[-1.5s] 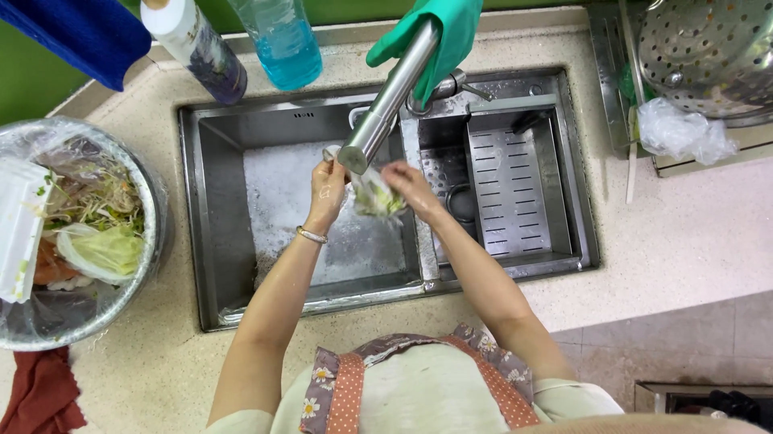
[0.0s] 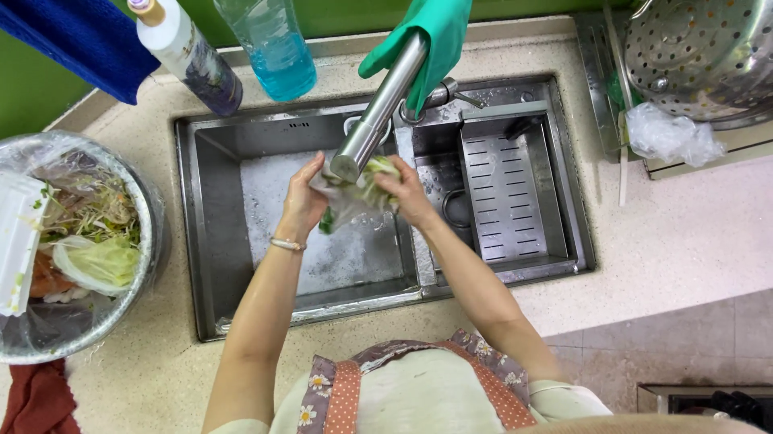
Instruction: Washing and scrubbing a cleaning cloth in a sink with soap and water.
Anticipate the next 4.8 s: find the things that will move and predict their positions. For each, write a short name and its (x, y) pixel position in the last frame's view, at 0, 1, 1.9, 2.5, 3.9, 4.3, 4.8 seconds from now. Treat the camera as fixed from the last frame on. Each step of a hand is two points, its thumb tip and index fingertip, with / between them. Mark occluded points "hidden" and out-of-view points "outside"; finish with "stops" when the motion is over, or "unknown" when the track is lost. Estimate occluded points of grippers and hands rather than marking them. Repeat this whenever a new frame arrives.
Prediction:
left hand: (322, 153)/(337, 155) (367, 179)/(376, 186) (341, 177)/(350, 179) (334, 181)/(352, 180) (373, 206)/(373, 195) (368, 191)/(363, 185) (351, 166)/(373, 170)
right hand: (376, 181)/(377, 173) (379, 152)/(377, 154) (346, 173)/(360, 164) (362, 155)/(366, 157) (338, 177)/(325, 162) (332, 174)/(331, 161) (357, 168)/(362, 159)

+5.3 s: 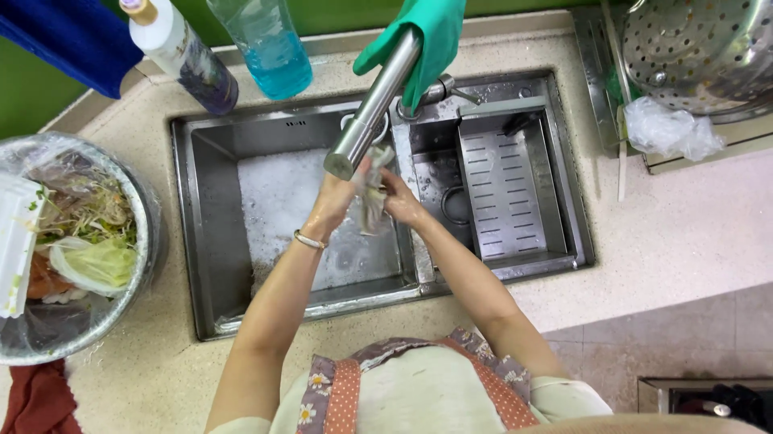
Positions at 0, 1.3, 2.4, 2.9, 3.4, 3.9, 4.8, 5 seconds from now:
white and green cleaning cloth: (372, 193) (369, 197) (351, 190) (353, 185) (352, 196) (356, 188) (347, 219) (350, 198)
left hand: (363, 157)/(364, 151) (362, 176)/(373, 178) (367, 203)/(373, 196) (352, 196)/(345, 169) (329, 184)/(333, 175) (340, 180)/(362, 178) (351, 186)/(346, 176) (334, 181)/(334, 189)
right hand: (373, 192)/(374, 166) (342, 176)/(357, 164) (344, 183)/(346, 178) (374, 167)/(362, 175) (358, 179)/(354, 174) (363, 160)/(363, 166) (361, 174)/(357, 166) (336, 177)/(344, 163)

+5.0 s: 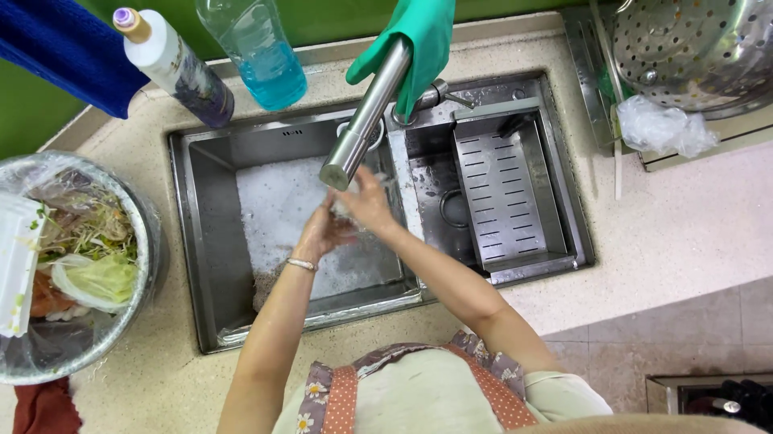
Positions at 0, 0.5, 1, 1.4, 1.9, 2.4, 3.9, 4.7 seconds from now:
white and green cleaning cloth: (350, 205) (331, 212) (360, 205) (333, 197) (354, 208) (366, 196) (349, 199) (354, 210)
left hand: (334, 188)/(334, 196) (327, 186)/(345, 185) (346, 184)/(354, 184) (303, 157)/(320, 162) (335, 183)/(352, 184) (322, 180)/(319, 171) (373, 206)/(370, 187) (355, 185)/(365, 183)
right hand: (336, 184)/(344, 170) (328, 214)/(338, 188) (370, 177)/(371, 186) (328, 206)/(326, 185) (347, 188)/(357, 177) (358, 183)/(360, 161) (329, 181)/(326, 161) (351, 197)/(356, 187)

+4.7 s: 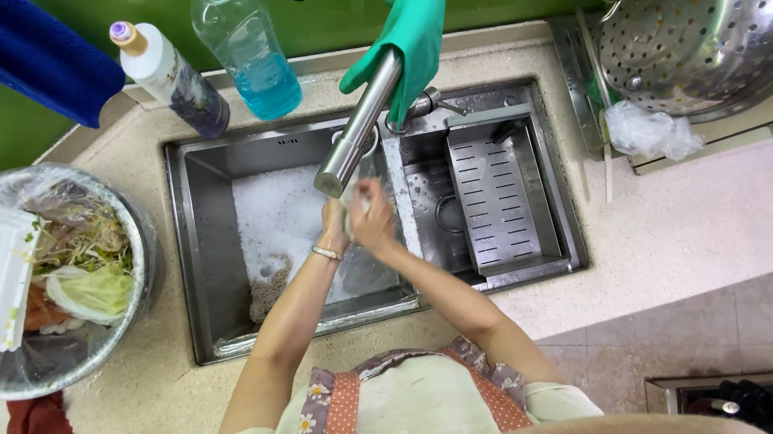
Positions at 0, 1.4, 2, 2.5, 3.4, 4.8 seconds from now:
white and green cleaning cloth: (353, 210) (362, 207) (371, 212) (359, 211) (357, 206) (342, 208)
left hand: (354, 185)/(363, 183) (363, 199)/(363, 192) (356, 189)/(367, 190) (367, 202)/(376, 211) (339, 185)/(355, 181) (343, 185)/(359, 181)
right hand: (350, 196)/(355, 186) (374, 171)/(374, 184) (373, 161)/(375, 176) (360, 180)/(353, 190) (361, 173)/(364, 179) (332, 206)/(334, 216)

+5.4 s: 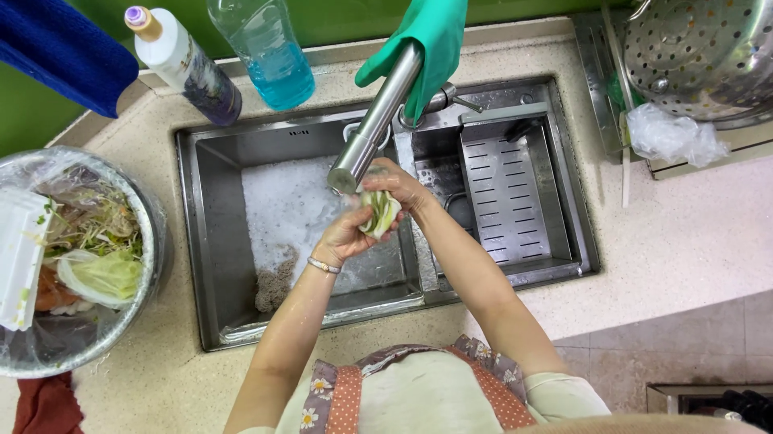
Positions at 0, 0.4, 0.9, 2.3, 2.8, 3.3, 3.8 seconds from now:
white and green cleaning cloth: (378, 212) (357, 198) (378, 218) (357, 197) (365, 204) (344, 212) (362, 204)
left hand: (369, 205)/(389, 200) (381, 200)/(371, 187) (378, 203)/(402, 215) (347, 199)/(345, 184) (356, 173)/(368, 175) (344, 182)/(352, 179) (359, 192)/(363, 183)
right hand: (366, 183)/(352, 172) (342, 169)/(332, 152) (361, 182)/(331, 164) (368, 201)/(375, 194) (344, 193)/(341, 190) (360, 170)/(359, 185) (373, 164)/(375, 162)

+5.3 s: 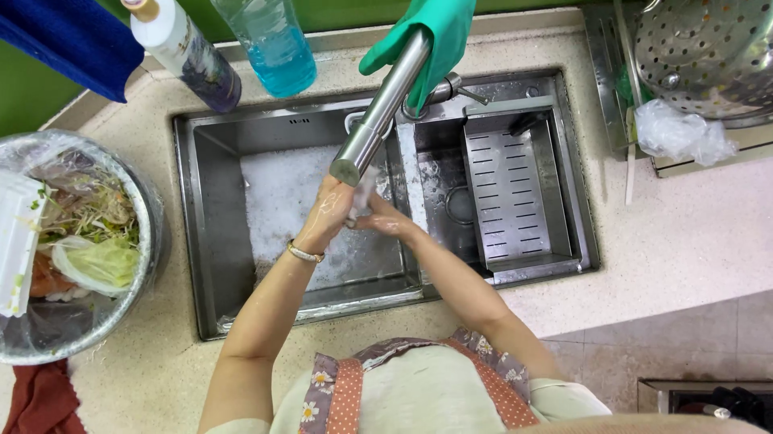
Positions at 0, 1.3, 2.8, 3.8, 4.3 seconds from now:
white and green cleaning cloth: (361, 197) (375, 205) (378, 195) (385, 222) (379, 207)
left hand: (360, 170)/(365, 172) (368, 199)/(386, 202) (405, 217)/(399, 214) (413, 235)/(397, 234) (397, 226)/(391, 231)
right hand: (352, 223)/(349, 187) (365, 180)/(342, 159) (364, 176)/(349, 169) (357, 182)/(340, 176) (370, 175)/(354, 170)

